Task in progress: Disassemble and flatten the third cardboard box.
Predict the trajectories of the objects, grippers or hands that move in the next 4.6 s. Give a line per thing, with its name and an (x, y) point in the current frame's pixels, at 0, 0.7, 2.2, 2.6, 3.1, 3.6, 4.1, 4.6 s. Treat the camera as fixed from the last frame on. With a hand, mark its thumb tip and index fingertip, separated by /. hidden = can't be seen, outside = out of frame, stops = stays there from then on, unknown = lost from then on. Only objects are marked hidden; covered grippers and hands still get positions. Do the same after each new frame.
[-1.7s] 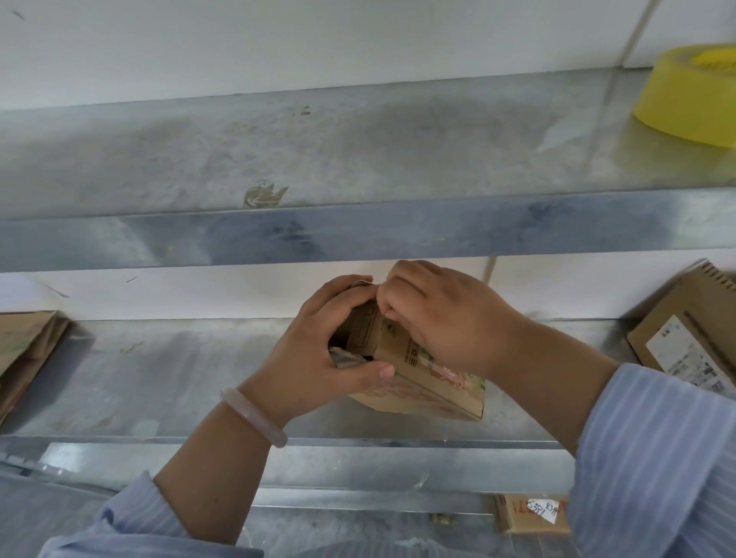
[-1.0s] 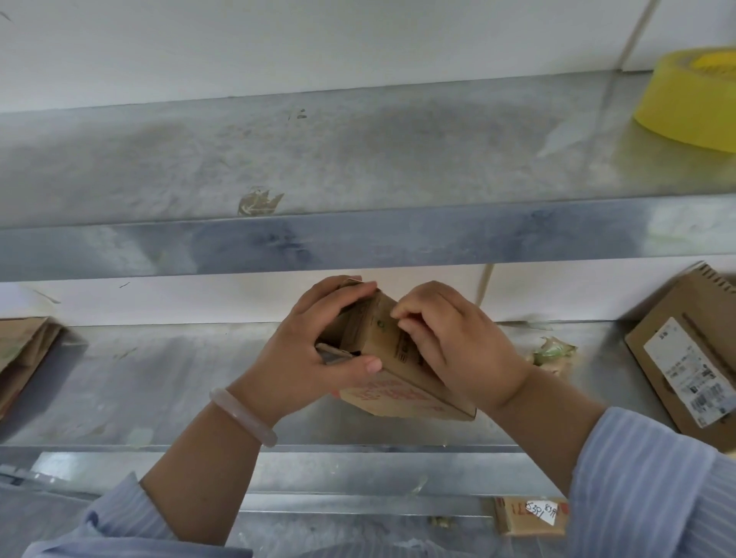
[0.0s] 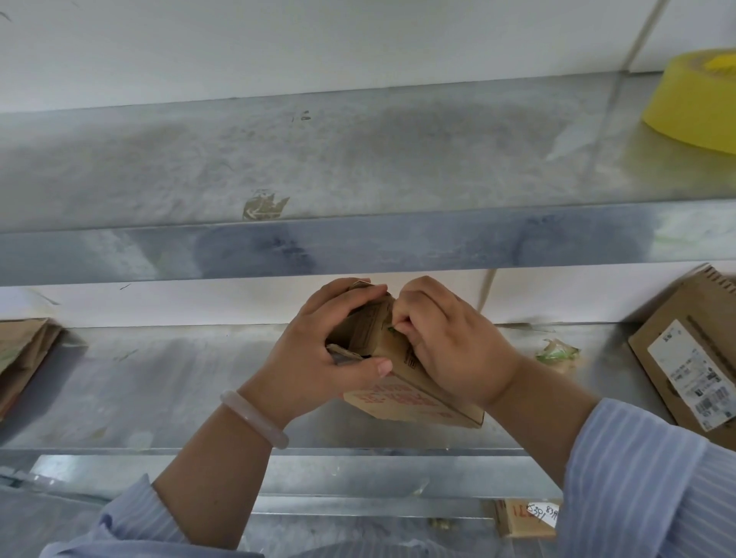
small cardboard box with red print: (405, 373) (403, 373) (378, 355) (395, 361) (398, 364) (393, 364) (398, 363) (390, 365)
strip of brown packing tape: hidden (407, 322) (414, 319) (402, 317) (394, 313) (385, 320) (395, 316) (392, 328)
left hand: (389, 361)/(384, 289) (386, 356)/(389, 290) (340, 346)/(338, 294) (353, 354)/(362, 302) (367, 348)/(370, 294) (370, 347)/(371, 290) (374, 348)/(371, 286) (373, 334)/(376, 294)
right hand: (407, 310)/(405, 321) (420, 311)/(418, 322) (432, 307)/(427, 305) (416, 310)/(406, 305) (393, 293)/(389, 294) (382, 305)/(379, 312) (387, 297)/(391, 295) (382, 308)/(390, 320)

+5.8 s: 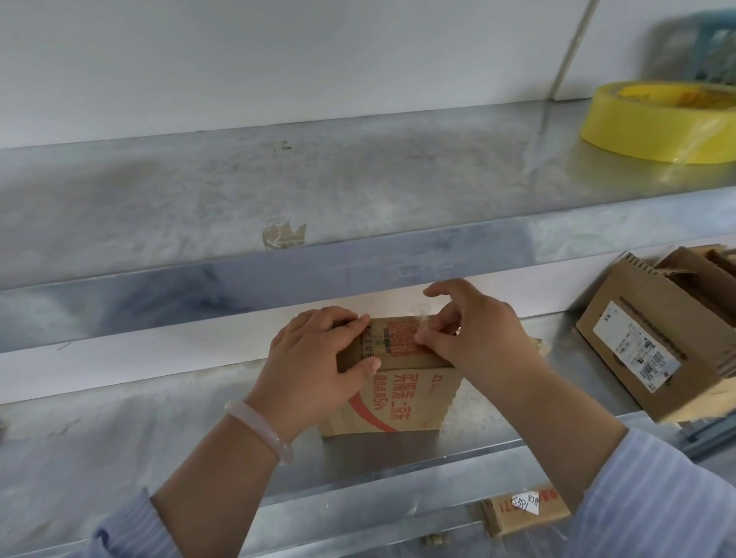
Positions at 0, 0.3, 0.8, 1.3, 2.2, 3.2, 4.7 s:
small cardboard box with red print: (393, 377) (393, 377) (390, 373) (411, 354) (382, 376) (372, 383) (388, 381)
strip of brown packing tape: (422, 324) (419, 325) (435, 325) (472, 298) (373, 317) (344, 332) (403, 334)
left hand: (376, 354)/(368, 309) (413, 350)/(389, 303) (410, 371)/(390, 310) (403, 359)/(378, 300) (361, 347)/(352, 303) (346, 361)/(332, 322) (352, 372)/(350, 337)
right hand: (413, 331)/(419, 299) (423, 326)/(422, 328) (437, 316)/(441, 330) (489, 289)/(482, 298) (387, 300)/(386, 305) (341, 298)/(351, 305) (420, 323)/(419, 326)

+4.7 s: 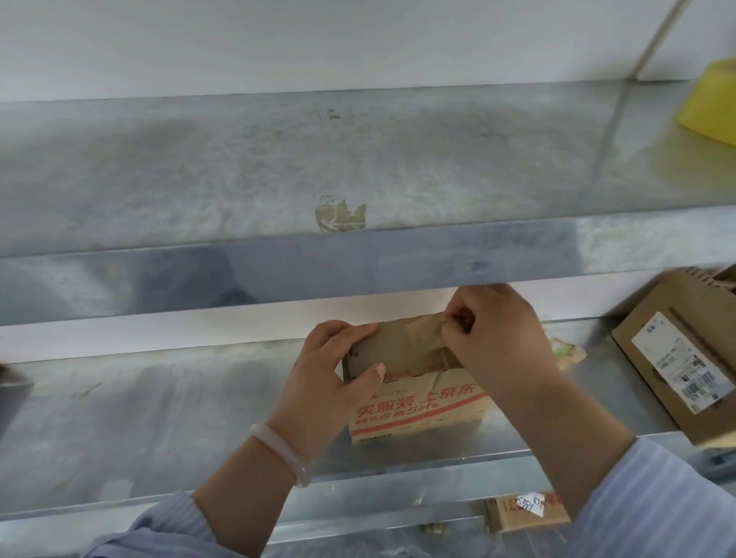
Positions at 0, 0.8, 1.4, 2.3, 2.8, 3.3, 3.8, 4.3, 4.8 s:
small cardboard box with red print: (416, 380) (416, 385) (428, 386) (441, 382) (448, 381) (449, 381) (445, 370) (475, 354) (467, 372)
strip of brown packing tape: (435, 330) (434, 325) (456, 332) (478, 324) (525, 317) (509, 337) (524, 341) (547, 309) (461, 317)
left hand: (379, 366)/(379, 329) (383, 361)/(391, 330) (407, 349)/(396, 337) (428, 342)/(425, 318) (433, 347)/(441, 319) (443, 339)/(448, 317) (502, 354)/(481, 302) (498, 349)/(483, 278) (458, 337)/(431, 289)
right hand: (454, 321)/(454, 324) (432, 314)/(451, 321) (446, 328)/(452, 313) (483, 315)/(477, 328) (529, 311)/(542, 319) (501, 323)/(519, 321) (524, 331)/(529, 335) (544, 298)/(547, 298) (451, 301)/(457, 298)

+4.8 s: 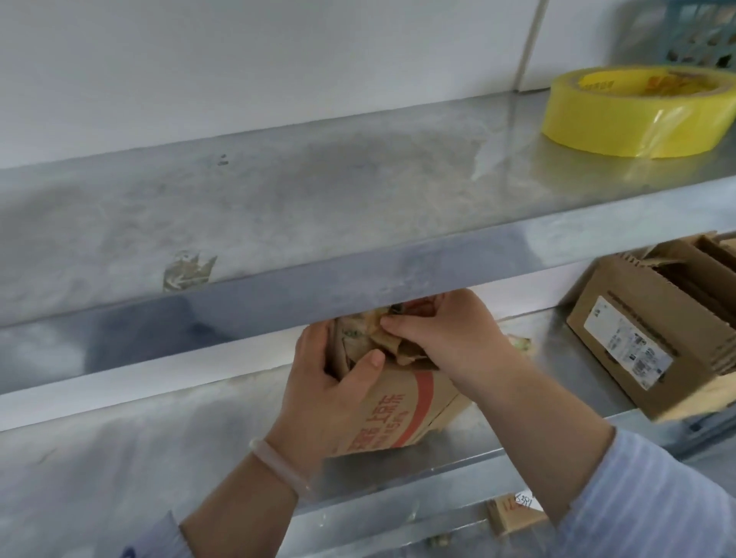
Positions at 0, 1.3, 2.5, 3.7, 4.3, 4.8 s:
small cardboard box with red print: (397, 389) (392, 406) (381, 408) (375, 416) (379, 417) (387, 410)
strip of brown packing tape: (391, 334) (405, 343) (409, 352) (401, 351) (413, 354) (444, 327)
left hand: (382, 356)/(358, 310) (381, 366)/(353, 297) (364, 362)/(334, 299) (357, 375)/(325, 309) (358, 383)/(331, 317) (363, 381)/(333, 314)
right hand: (379, 319)/(386, 315) (397, 322)/(409, 328) (406, 329)/(417, 330) (403, 340)/(408, 340) (419, 327)/(415, 334) (460, 312)/(451, 312)

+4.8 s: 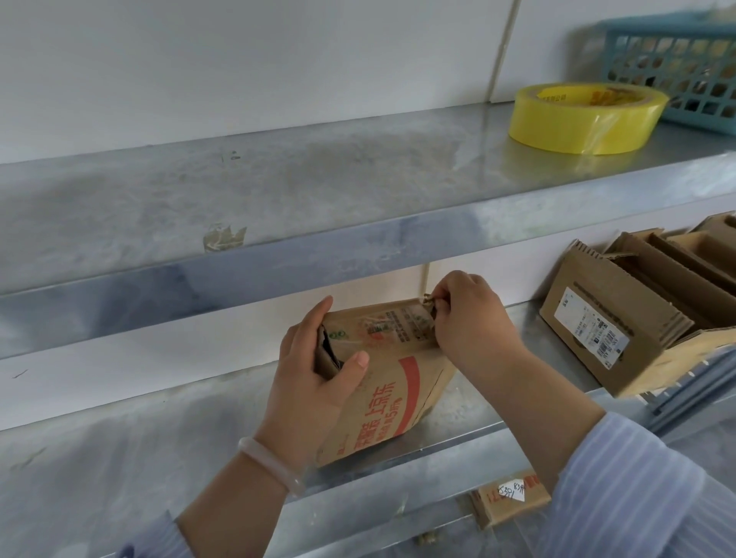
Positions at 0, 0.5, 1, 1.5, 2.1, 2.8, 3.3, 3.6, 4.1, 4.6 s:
small cardboard box with red print: (382, 380) (378, 386) (379, 388) (377, 386) (384, 385) (392, 376) (388, 376) (387, 375) (389, 368) (358, 375)
strip of brown packing tape: (430, 311) (400, 328) (405, 330) (409, 354) (396, 333) (436, 321) (417, 331) (407, 318) (488, 305) (436, 388)
left hand: (360, 354)/(331, 296) (359, 364)/(332, 311) (357, 368)/(332, 315) (355, 369)/(331, 316) (356, 368)/(345, 328) (371, 362)/(362, 314) (368, 360)/(361, 311) (369, 359)/(362, 312) (365, 357)/(355, 305) (345, 381)/(306, 320)
right hand: (444, 296)/(436, 297) (402, 311)/(395, 312) (391, 323)/(389, 314) (394, 341)/(393, 323) (382, 318)/(387, 322) (435, 290)/(439, 298) (397, 310)/(397, 301) (400, 312)/(409, 308) (498, 280)/(495, 262) (390, 328)/(383, 300)

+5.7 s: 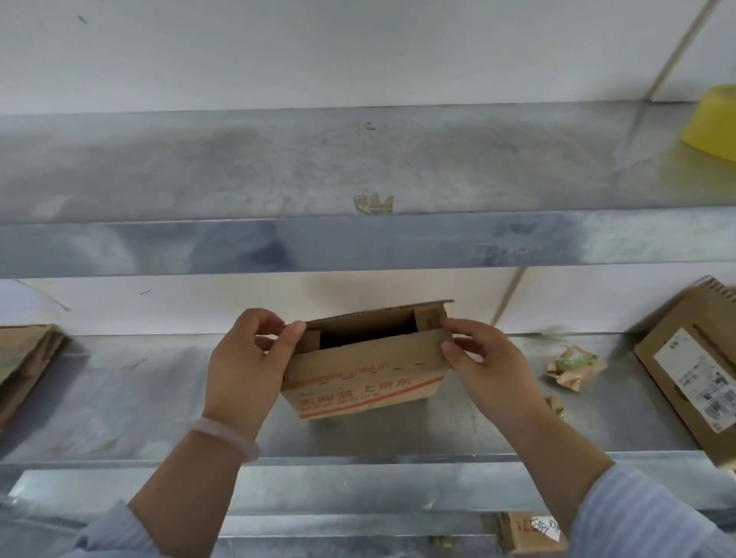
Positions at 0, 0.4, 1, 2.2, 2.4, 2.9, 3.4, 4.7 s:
small cardboard box with red print: (366, 362) (371, 355) (373, 375) (375, 374) (368, 373) (377, 388) (373, 387) (367, 346)
left hand: (301, 320)/(285, 329) (291, 310)/(287, 326) (314, 347)/(303, 348) (311, 368)/(310, 348) (283, 394)/(305, 344) (312, 472)/(313, 404) (290, 444)/(313, 397) (313, 371)/(296, 314)
right hand: (443, 339)/(440, 321) (440, 336)/(464, 359) (418, 338)/(443, 337) (444, 355)/(437, 321) (450, 395)/(422, 351) (450, 445)/(437, 394) (453, 448)/(435, 391) (445, 352)/(440, 320)

